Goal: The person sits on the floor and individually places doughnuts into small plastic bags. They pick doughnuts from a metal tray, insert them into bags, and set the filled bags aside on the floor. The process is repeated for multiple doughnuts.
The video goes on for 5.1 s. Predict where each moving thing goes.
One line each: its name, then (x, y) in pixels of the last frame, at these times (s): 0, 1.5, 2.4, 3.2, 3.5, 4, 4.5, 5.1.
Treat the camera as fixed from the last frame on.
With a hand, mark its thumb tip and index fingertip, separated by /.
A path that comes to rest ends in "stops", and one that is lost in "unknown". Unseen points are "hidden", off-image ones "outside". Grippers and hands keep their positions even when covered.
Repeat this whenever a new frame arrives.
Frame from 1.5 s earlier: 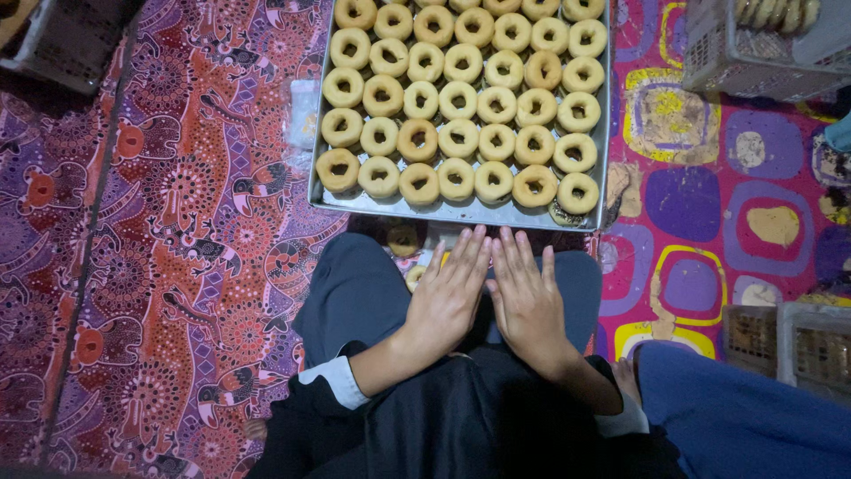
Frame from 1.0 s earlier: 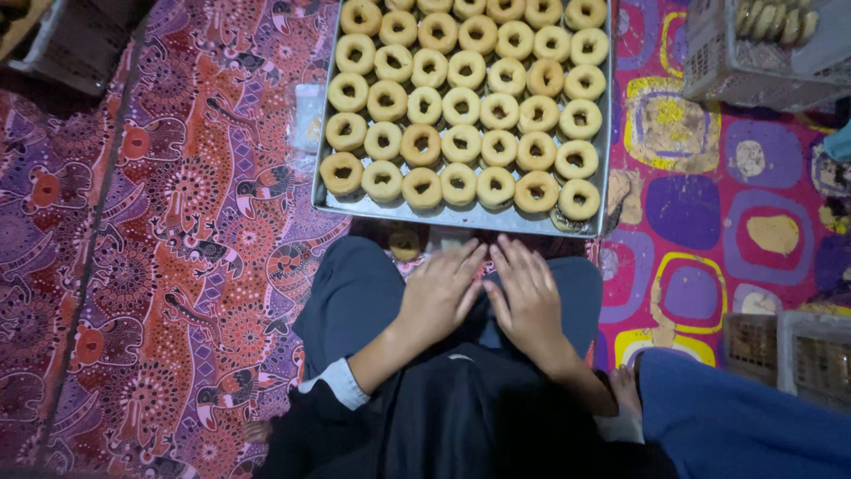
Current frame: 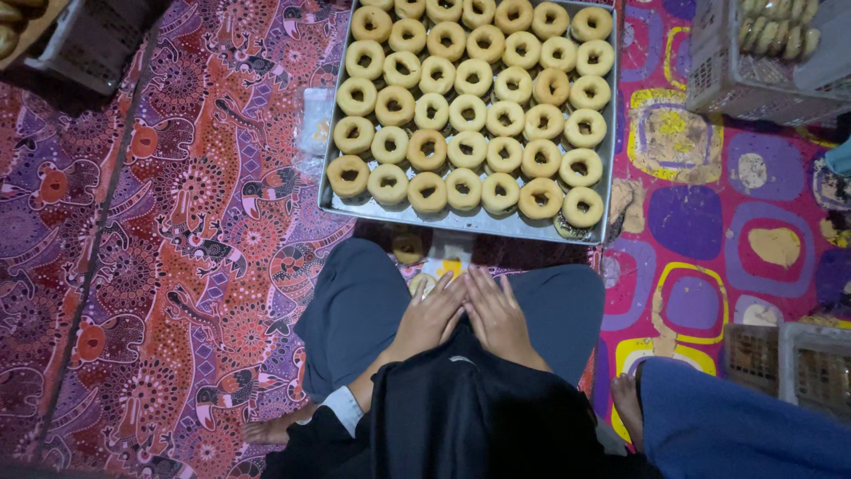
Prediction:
bagged pale doughnut: (420, 285) (420, 285) (420, 285) (524, 261) (530, 268) stops
bagged golden doughnut: (408, 247) (408, 247) (397, 263) (387, 246) stops
clear bag with yellow label: (449, 263) (449, 263) (449, 263) (449, 263) (449, 263) (454, 274) (449, 279) (389, 264)
left hand: (463, 312)/(466, 282) (390, 299)/(388, 297) (400, 249)/(387, 227) (398, 227)/(392, 227) (439, 263)/(427, 243) (438, 280)/(433, 243) (435, 283)/(436, 246) (379, 243)/(399, 242)
right hand: (467, 307)/(468, 275) (450, 252)/(455, 244) (419, 284)/(430, 271) (501, 255)/(514, 247) (464, 255)/(473, 243) (433, 256)/(440, 250) (418, 270)/(431, 265) (405, 304)/(396, 291)

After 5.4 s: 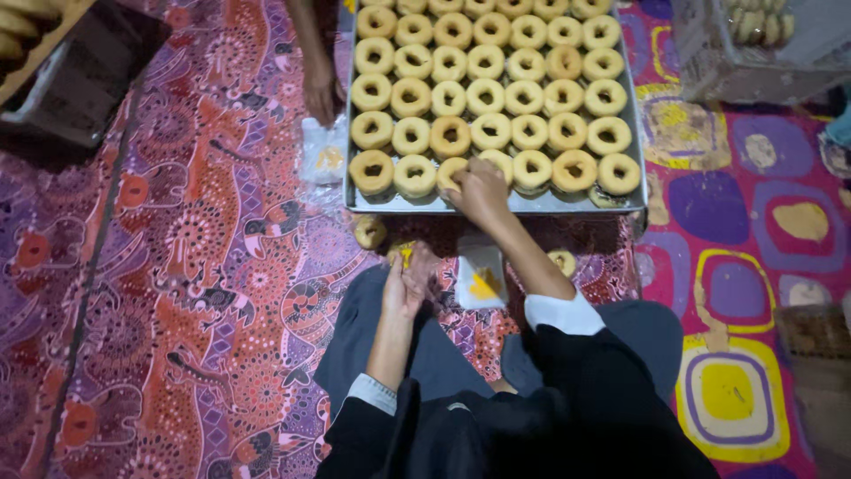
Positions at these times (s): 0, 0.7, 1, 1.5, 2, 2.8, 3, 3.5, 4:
chocolate sprinkle doughnut: (453, 177) (509, 305) (514, 309) (490, 283) (499, 330) (492, 362) (480, 370) (412, 281) (445, 331)
clear bag with yellow label: (414, 266) (478, 257) (495, 271) (487, 279) (499, 323) (491, 362) (479, 368) (414, 287) (445, 334)
left hand: (394, 254)/(418, 246) (472, 254)/(480, 244) (508, 279)/(500, 254) (498, 281)/(510, 279) (484, 292)/(493, 289) (466, 335)/(497, 322) (447, 333)/(459, 327) (400, 314)/(399, 313) (426, 341)/(422, 324)
right hand: (447, 191)/(456, 178) (535, 302)/(517, 288) (534, 303)/(519, 291) (521, 293)/(538, 264) (520, 294)/(514, 288) (489, 382)/(483, 349) (480, 348)/(477, 331) (444, 291)/(440, 287) (465, 327)/(461, 318)

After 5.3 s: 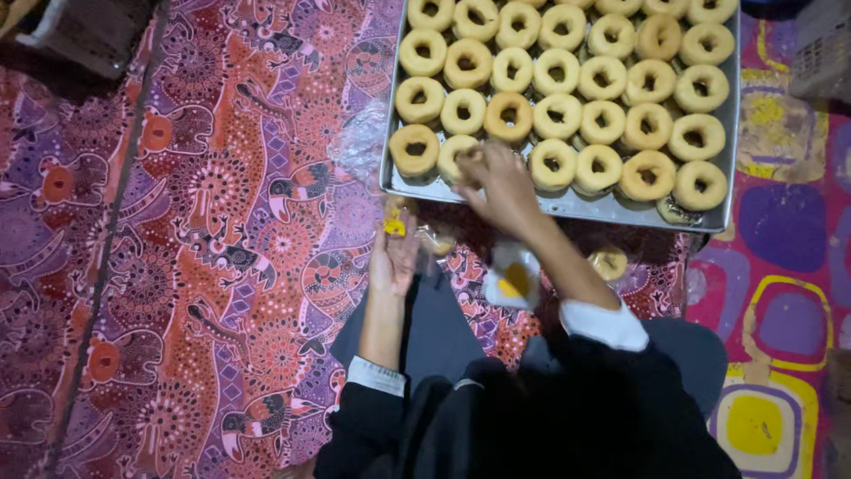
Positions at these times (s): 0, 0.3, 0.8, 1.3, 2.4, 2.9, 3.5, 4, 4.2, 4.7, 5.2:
chocolate sprinkle doughnut: (460, 158) (502, 212) (509, 284) (524, 341) (516, 416) (453, 319) (569, 282) (619, 274) stops
clear bag with yellow label: (402, 232) (429, 230) (502, 265) (529, 340) (519, 418) (455, 323) (565, 285) (613, 278) stops
chocolate sprinkle doughnut: (415, 149) (415, 149) (415, 149) (415, 149) (415, 149) (415, 149) (415, 149) (415, 149) (415, 149) (415, 149) (458, 191)
clear bag with yellow label: (513, 275) (513, 275) (513, 275) (513, 275) (513, 275) (513, 275) (513, 275) (508, 292) (511, 296) (418, 254) (400, 227)
left hand: (382, 225)/(402, 213) (397, 216)/(417, 198) (504, 246)/(515, 232) (511, 294)/(522, 287) (495, 345)/(497, 347) (407, 296)/(409, 293) (480, 320)/(473, 307) (493, 301)/(480, 250) (497, 300)/(480, 250) (402, 222)/(424, 217) (379, 211)/(396, 199)
right hand: (458, 200)/(461, 174) (521, 212)/(506, 198) (529, 287)/(533, 259) (546, 300)/(548, 290) (516, 389)/(511, 364) (468, 279)/(462, 276) (580, 282)/(592, 269) (487, 261)/(488, 254) (485, 260)/(488, 255) (445, 298)/(435, 259) (469, 192)/(456, 185)

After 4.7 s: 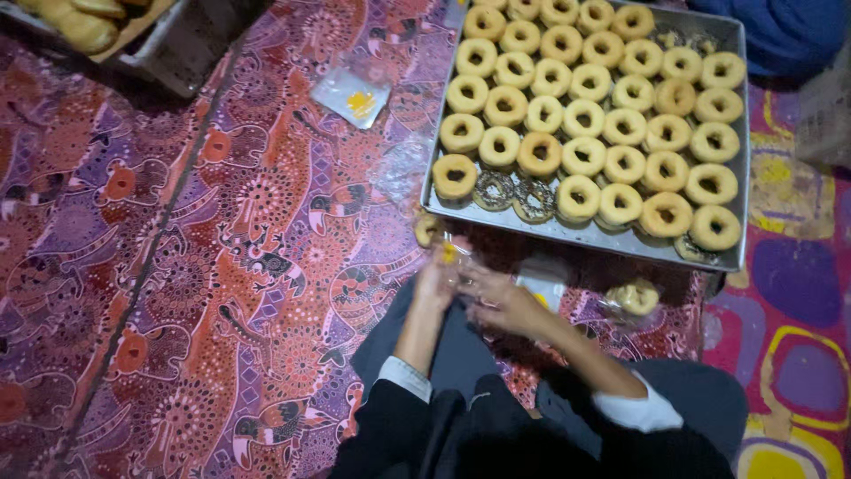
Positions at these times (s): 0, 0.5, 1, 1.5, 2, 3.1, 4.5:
chocolate sprinkle doughnut: (455, 176) (497, 204) (534, 314) (552, 319) (590, 392) (460, 335) (548, 381)
clear bag with yellow label: (453, 263) (434, 239) (540, 287) (567, 312) (618, 395) (461, 340) (548, 382)
clear bag with yellow label: (540, 289) (540, 289) (540, 289) (540, 289) (540, 289) (540, 289) (480, 266)
left hand: (435, 239)/(455, 237) (416, 227)/(432, 218) (538, 282)/(505, 234) (542, 303)/(494, 270) (572, 368)/(586, 362) (448, 352)/(444, 337) (465, 241)/(480, 239)
right hand: (476, 305)/(469, 268) (505, 209)/(492, 203) (556, 307)/(540, 289) (573, 306)/(578, 293) (618, 339)/(622, 317) (480, 342)/(488, 325) (539, 266)/(541, 254)

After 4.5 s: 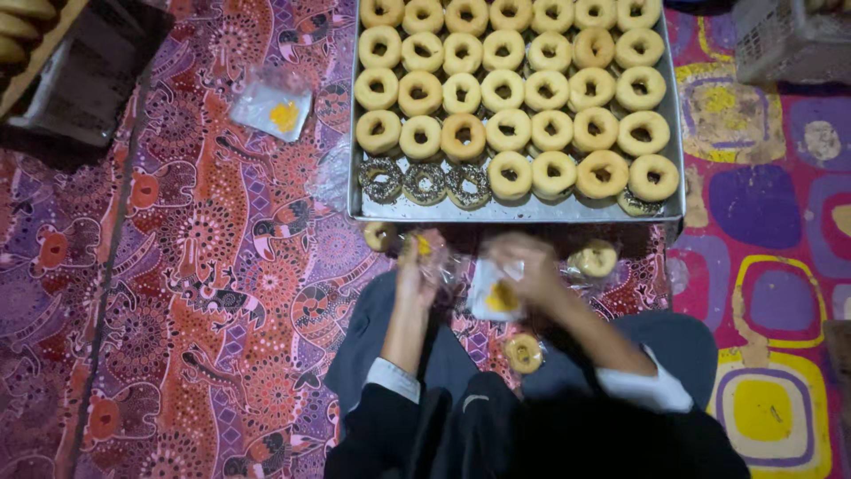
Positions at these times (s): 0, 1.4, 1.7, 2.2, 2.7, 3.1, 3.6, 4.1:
chocolate sprinkle doughnut: (511, 174) (517, 329) (516, 353) (537, 400) (411, 306) (495, 352) (493, 343) (493, 343)
clear bag with yellow label: (432, 259) (510, 302) (514, 344) (536, 396) (411, 310) (491, 352) (491, 345) (491, 345)
clear bag with yellow label: (497, 291) (497, 291) (497, 291) (497, 291) (497, 291) (497, 291) (507, 300) (471, 264)
left hand: (415, 236)/(432, 230) (510, 300)/(473, 258) (500, 301)/(515, 300) (533, 380)/(553, 354) (389, 340)/(389, 336) (449, 353)/(434, 328) (483, 306)/(473, 259) (445, 250)/(469, 252)
right hand: (482, 254)/(486, 240) (522, 297)/(525, 280) (534, 315)/(523, 295) (532, 403)/(514, 376) (442, 322)/(442, 315) (492, 350)/(500, 324) (475, 270)/(484, 268) (483, 310)/(478, 277)

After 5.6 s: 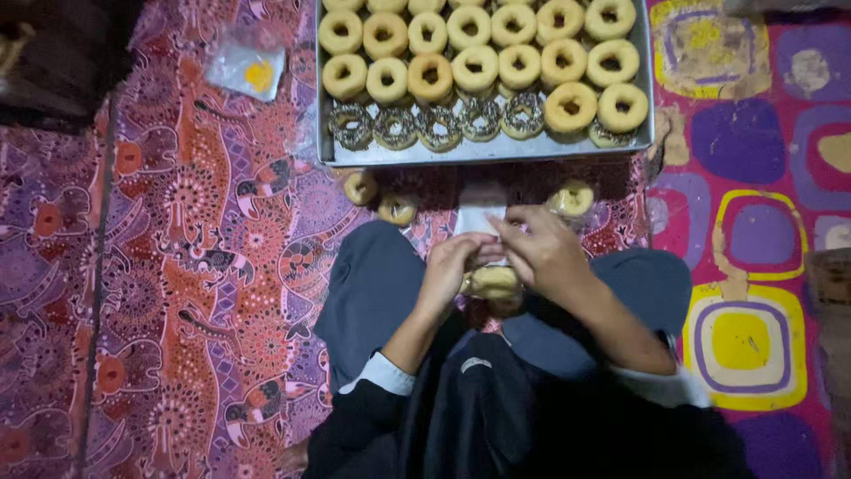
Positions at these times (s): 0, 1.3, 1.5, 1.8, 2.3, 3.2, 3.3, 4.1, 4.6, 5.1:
chocolate sprinkle doughnut: (493, 281) (429, 275) (516, 249) (546, 248) (546, 248) (546, 248) (546, 248) (546, 248) (546, 248) hidden
clear bag with yellow label: (491, 273) (428, 277) (516, 250) (546, 248) (546, 248) (546, 248) (546, 248) (546, 248) (546, 248) hidden
chocolate sprinkle doughnut: (570, 108) (570, 108) (570, 108) (570, 108) (570, 108) (493, 233) (493, 230) (506, 283) (492, 313) (498, 288)
clear bag with yellow label: (479, 220) (479, 220) (479, 220) (484, 239) (450, 193) (473, 177) (480, 197) (505, 276) (490, 304) (503, 274)
left hand: (474, 241)/(494, 240) (411, 300)/(405, 288) (465, 240)/(452, 216) (469, 250)/(460, 204) (427, 188)/(447, 188) (479, 191)/(479, 169) (477, 190)/(486, 176) (493, 265)/(501, 263) (490, 282)/(493, 275) (494, 284)/(500, 277)
right hand: (502, 249)/(495, 227) (441, 281)/(446, 264) (506, 249)/(518, 233) (463, 218)/(458, 215) (493, 231)/(477, 211) (515, 225)/(512, 206) (516, 227)/(509, 204) (506, 263)/(510, 254) (513, 277)/(512, 260) (530, 239)/(530, 221)

